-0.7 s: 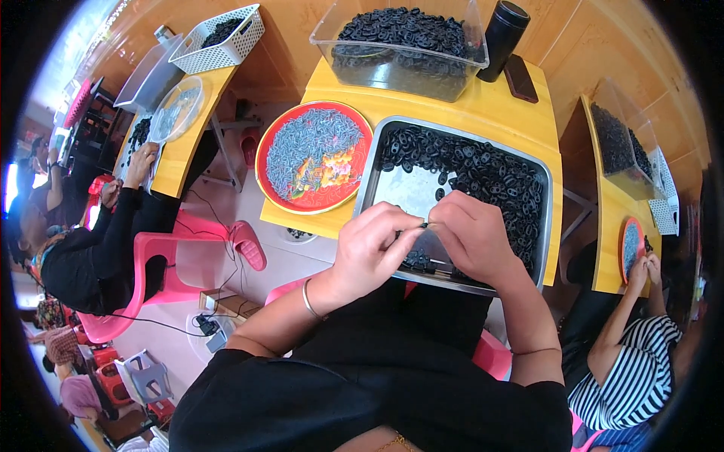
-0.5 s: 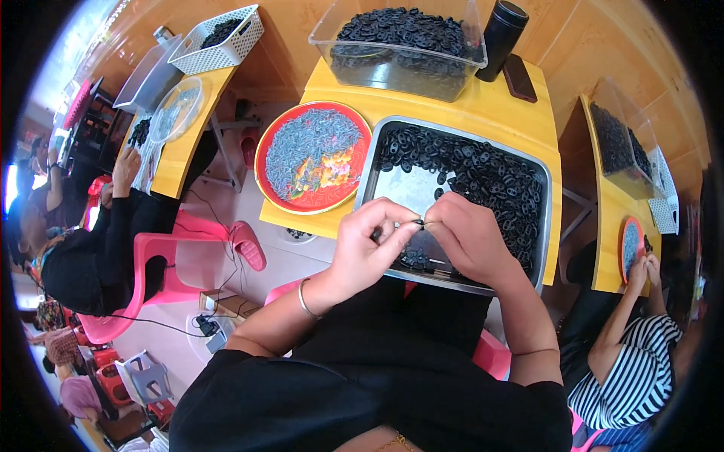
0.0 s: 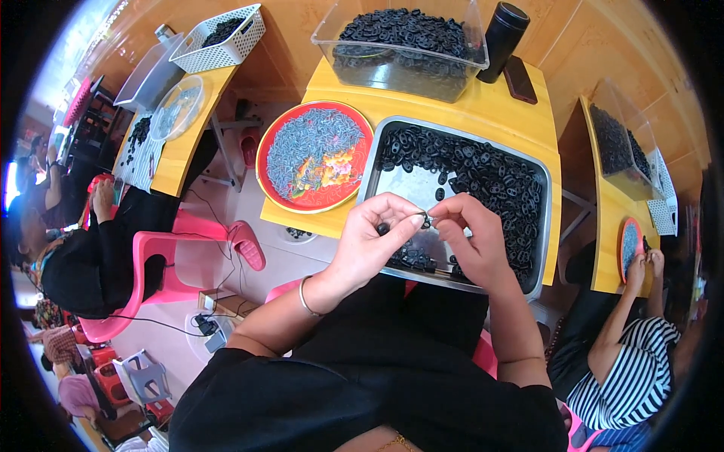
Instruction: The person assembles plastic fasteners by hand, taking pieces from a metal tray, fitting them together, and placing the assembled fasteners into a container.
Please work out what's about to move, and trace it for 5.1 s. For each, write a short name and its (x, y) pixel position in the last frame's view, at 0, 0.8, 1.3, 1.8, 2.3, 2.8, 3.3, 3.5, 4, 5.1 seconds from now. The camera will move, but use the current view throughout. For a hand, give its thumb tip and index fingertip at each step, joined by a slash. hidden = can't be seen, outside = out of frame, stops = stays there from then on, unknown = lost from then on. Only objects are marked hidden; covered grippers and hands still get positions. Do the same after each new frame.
black oval fastener shell: (384, 228) (408, 211) (411, 211) (413, 215) (414, 215) (418, 219) (419, 221) (417, 223) (421, 239) (411, 106)
left hand: (421, 218)/(420, 214) (404, 211)/(411, 193) (405, 216)/(412, 195) (411, 221)/(415, 204) (411, 224)/(418, 199) (413, 225)/(419, 203) (414, 227)/(422, 208) (413, 223)/(422, 202) (414, 236)/(419, 199) (406, 106)/(407, 91)
right hand: (441, 221)/(439, 214) (452, 219)/(450, 206) (436, 225)/(435, 207) (430, 226)/(432, 211) (434, 224)/(435, 208) (431, 226)/(434, 212) (428, 226)/(432, 216) (424, 231)/(430, 213) (416, 250)/(418, 225) (380, 339)/(373, 329)

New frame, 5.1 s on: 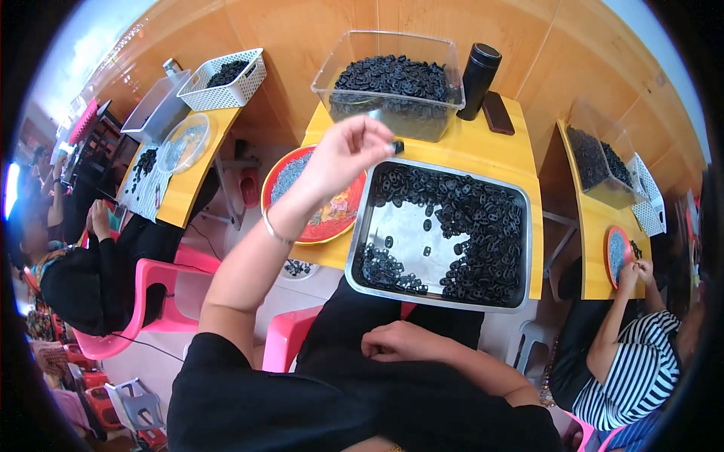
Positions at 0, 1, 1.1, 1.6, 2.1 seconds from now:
left hand: (393, 148)/(394, 135) (333, 214)/(332, 210) (336, 221)/(336, 217) (340, 214)/(338, 212) (376, 226)/(374, 220)
right hand: (379, 358)/(372, 349) (389, 339)/(379, 335) (389, 338)/(378, 332) (432, 248)/(428, 242) (432, 249)/(429, 243)

